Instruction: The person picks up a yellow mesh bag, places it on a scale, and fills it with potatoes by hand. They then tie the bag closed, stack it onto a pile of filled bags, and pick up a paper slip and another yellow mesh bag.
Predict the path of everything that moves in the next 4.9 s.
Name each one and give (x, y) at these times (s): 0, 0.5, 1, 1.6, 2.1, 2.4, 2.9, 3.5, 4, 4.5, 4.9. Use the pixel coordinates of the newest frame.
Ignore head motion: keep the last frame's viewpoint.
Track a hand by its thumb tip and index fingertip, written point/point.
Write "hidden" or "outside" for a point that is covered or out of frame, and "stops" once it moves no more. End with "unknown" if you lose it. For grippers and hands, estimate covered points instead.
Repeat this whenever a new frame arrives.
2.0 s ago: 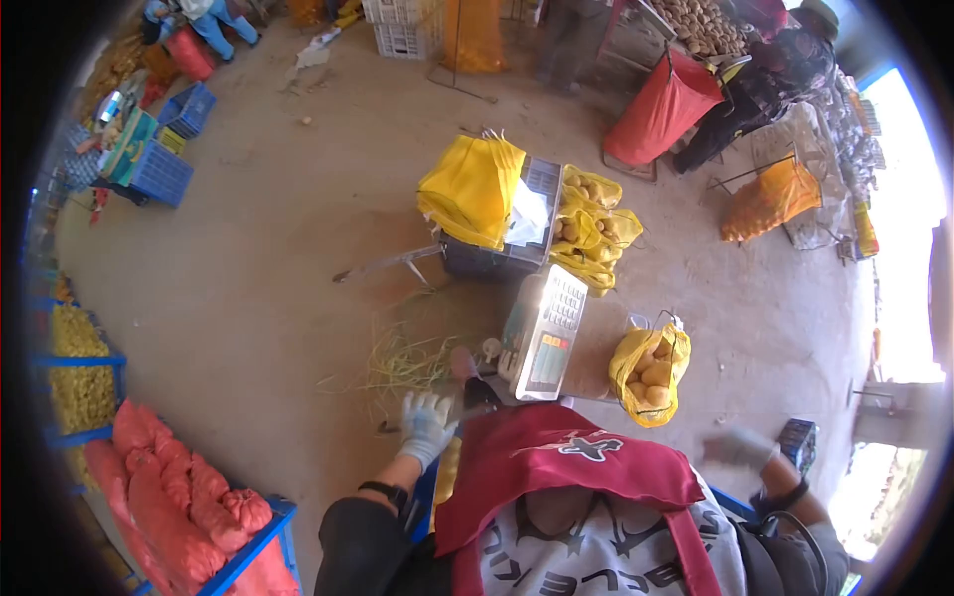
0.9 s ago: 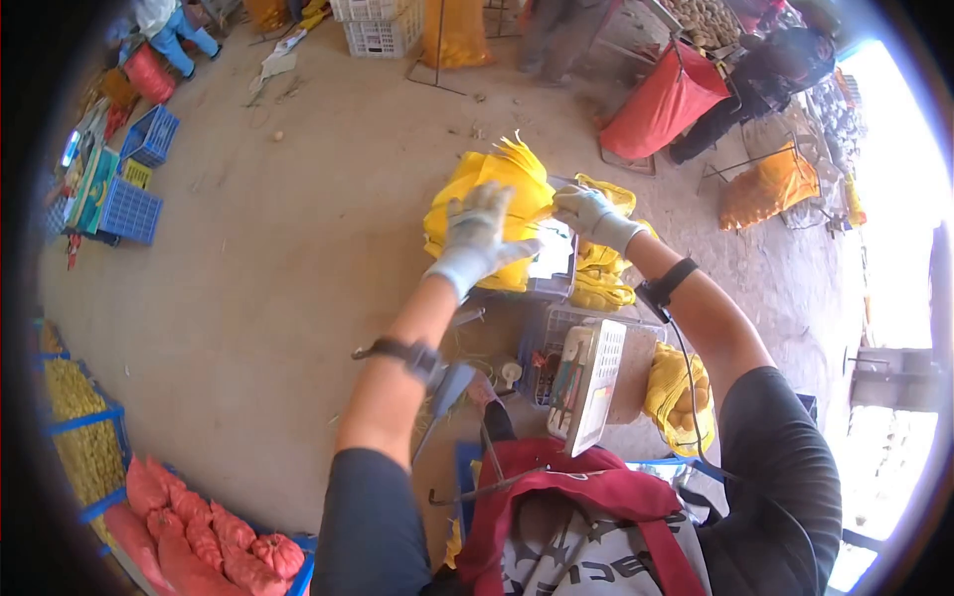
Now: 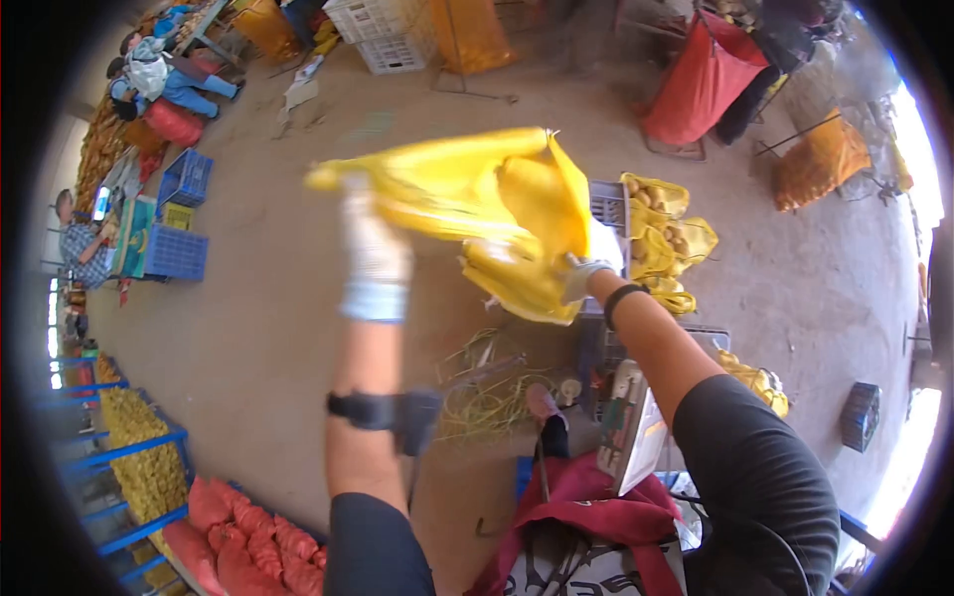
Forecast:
stack of empty yellow mesh bags: (534, 246) (522, 228) (505, 252) (486, 285) (488, 280) (437, 145) (562, 211) (551, 232) stops
single yellow mesh bag: (432, 179) (249, 424) (330, 500) (384, 467) (398, 487) (386, 488) (386, 478) (460, 496) (488, 498) (491, 502) (479, 490)
left hand: (355, 182)/(379, 171) (190, 494)/(188, 491) (294, 504)/(298, 495) (356, 519)/(357, 507) (361, 524)/(362, 514) (351, 512)/(350, 501) (345, 501)/(352, 487) (410, 473)/(422, 457) (452, 504)/(450, 486) (440, 489)/(431, 476) (440, 494)/(428, 481)
right hand: (562, 302)/(553, 272) (556, 298)/(553, 268) (624, 228)/(626, 217) (504, 278)/(497, 269) (499, 281)/(494, 271) (496, 80)/(497, 53) (555, 273)/(553, 258) (432, 504)/(431, 482) (435, 463)/(434, 444) (445, 457)/(437, 420) (523, 471)/(523, 460)

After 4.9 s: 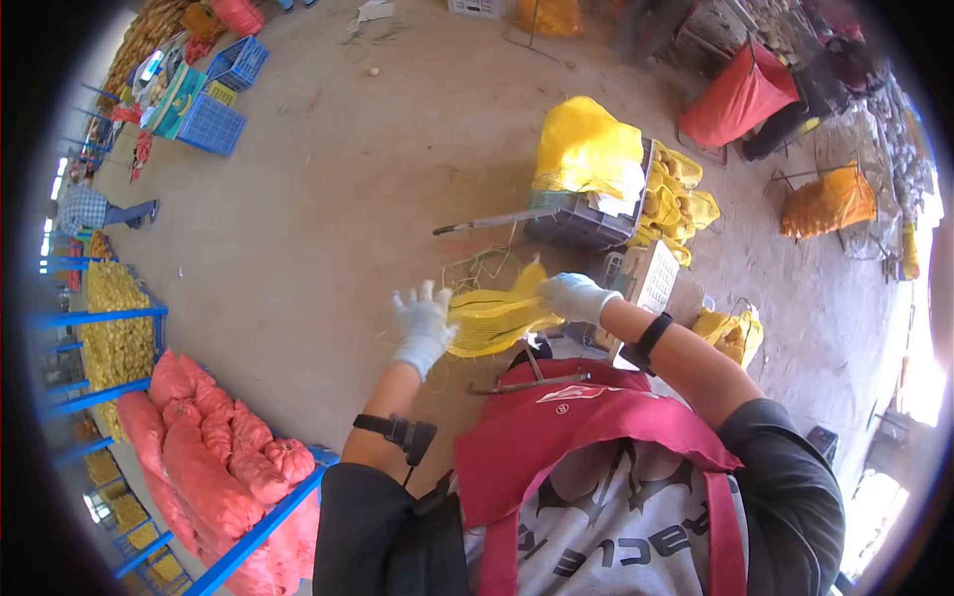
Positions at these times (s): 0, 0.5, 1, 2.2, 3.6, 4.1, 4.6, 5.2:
single yellow mesh bag: (496, 316) (522, 261) (510, 241) (523, 276) (531, 299) (528, 288) (530, 297) (586, 331)
left hand: (459, 313)/(452, 294) (476, 252)/(475, 248) (463, 233)/(461, 230) (493, 342)/(495, 321) (499, 343)/(490, 305) (499, 341)/(492, 300) (508, 347)/(510, 312) (622, 301)/(614, 287)
right hand: (541, 303)/(541, 298) (573, 234)/(571, 231) (558, 217)/(553, 213) (580, 306)/(580, 288) (584, 336)/(586, 317) (578, 326)/(568, 307) (570, 324)/(564, 290) (709, 395)/(708, 374)

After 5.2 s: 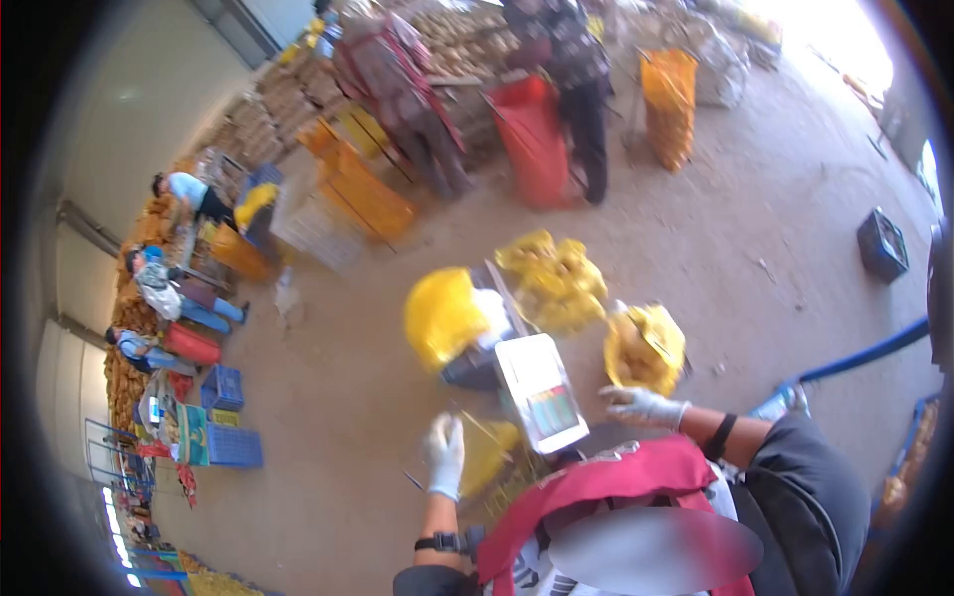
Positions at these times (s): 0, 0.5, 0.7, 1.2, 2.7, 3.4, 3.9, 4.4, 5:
left hand: (458, 422)/(450, 418) (650, 442)/(637, 461) (635, 442)/(641, 457) (620, 424)/(638, 434) (649, 394)/(645, 397) (642, 399)/(646, 396) (641, 409)/(643, 409) (645, 398)/(648, 403) (672, 373)/(682, 368)
right hand: (611, 412)/(603, 397) (736, 383)/(728, 376) (716, 358)/(707, 353) (647, 334)/(638, 335) (628, 387)/(616, 384) (532, 404)/(531, 424) (666, 362)/(652, 374) (659, 372)/(651, 374) (662, 373)/(644, 383)

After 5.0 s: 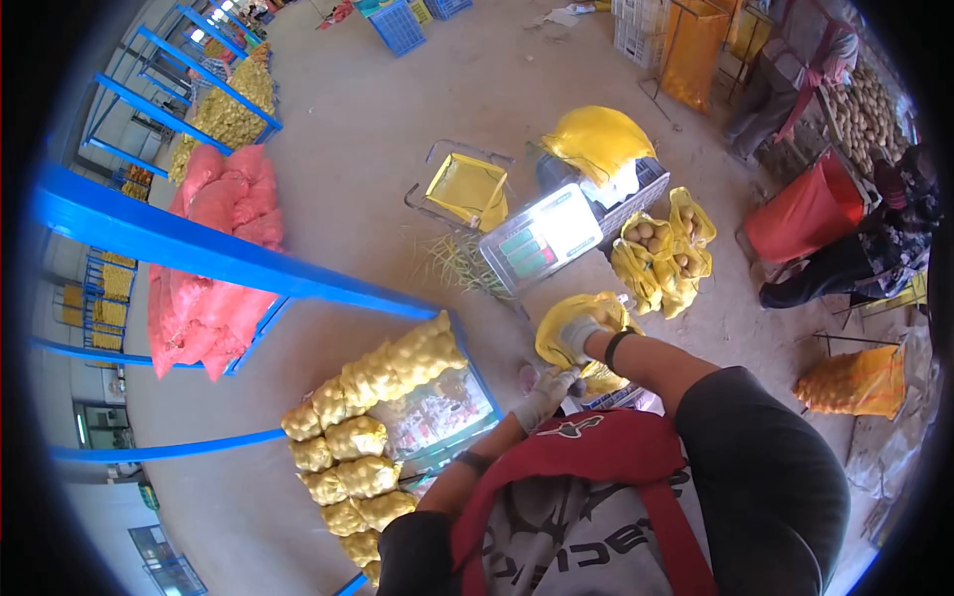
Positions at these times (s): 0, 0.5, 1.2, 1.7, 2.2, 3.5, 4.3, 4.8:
handful of potatoes: hidden (624, 299) (563, 273) hidden hidden hidden hidden hidden
left hand: (574, 368)/(580, 380) (517, 368)/(534, 379) (520, 352)/(536, 369) (555, 350)/(563, 360) (561, 352)/(566, 354) (567, 352)/(571, 354) (509, 351)/(527, 359) (514, 355)/(531, 363)
right hand: (575, 360)/(564, 343) (632, 276)/(606, 286) (554, 246)/(547, 261) (573, 341)/(571, 335) (590, 363)/(581, 343) (591, 353)/(581, 344) (640, 286)/(613, 304) (639, 288)/(613, 304)

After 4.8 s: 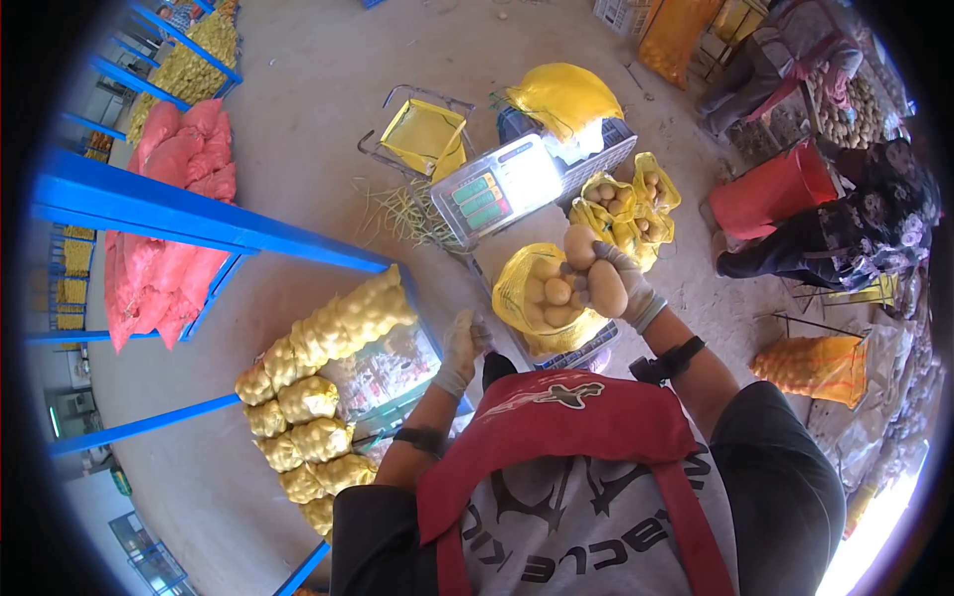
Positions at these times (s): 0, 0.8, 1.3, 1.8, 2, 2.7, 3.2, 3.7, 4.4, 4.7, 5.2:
pair of large potatoes: (595, 270) hidden hidden (545, 304) (576, 277) (588, 278) (687, 328) (627, 284) (561, 272) (554, 276) (458, 140)
small potato: (580, 292) (530, 289) (489, 287) hidden hidden hidden hidden hidden hidden hidden hidden
left hand: (464, 309)/(481, 318) (538, 281)/(553, 285) (468, 267)/(521, 263) (510, 265)/(534, 246) (470, 271)/(501, 250) (409, 297)/(431, 292) (497, 221)/(515, 230) (618, 249)/(653, 275) (541, 240)/(571, 239) (536, 236)/(558, 242) (391, 304)/(419, 297)
right hand: (600, 242)/(571, 258) (537, 300)/(526, 284) (517, 319)/(500, 280) (549, 273)/(525, 266) (612, 255)/(582, 263) (628, 254)/(572, 257) (726, 328)/(673, 305) (639, 297)/(628, 244) (606, 229)/(598, 208) (567, 244)/(548, 247) (477, 108)/(452, 119)

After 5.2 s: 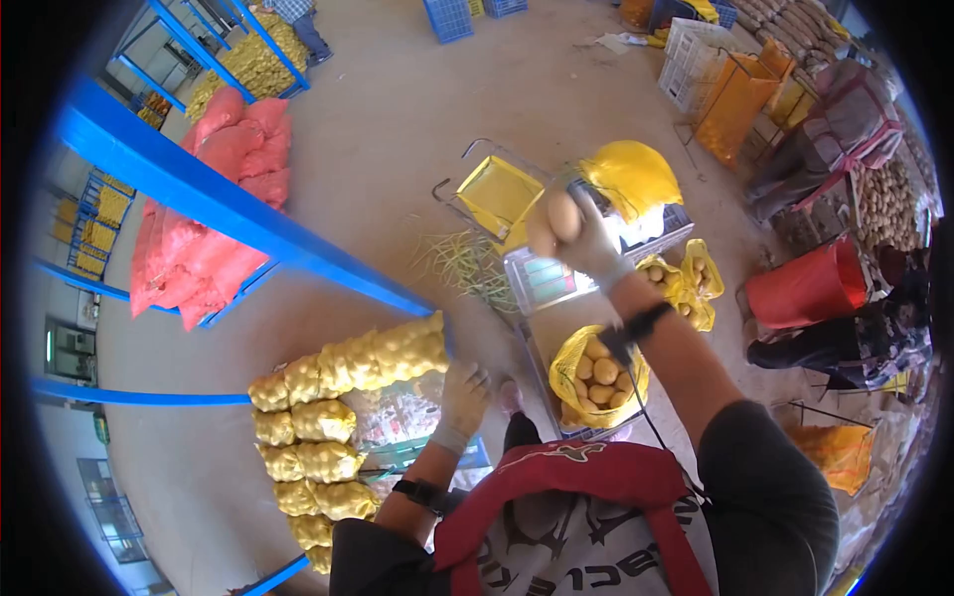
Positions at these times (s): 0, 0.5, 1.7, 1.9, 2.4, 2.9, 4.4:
handful of three potatoes: hidden hidden (650, 349) (665, 339) (655, 336) (520, 188) hidden
left hand: (454, 365)/(480, 362) (566, 372)/(562, 376) (526, 369)/(515, 356) (503, 355)/(499, 353) (496, 362)/(491, 354) (469, 362)/(471, 359) (552, 345)/(556, 345)
right hand: (577, 194)/(551, 200) (592, 380)/(585, 374) (679, 342)/(632, 336) (703, 334)/(653, 315) (684, 323)/(643, 313) (543, 186)/(538, 180) (611, 387)/(606, 382)

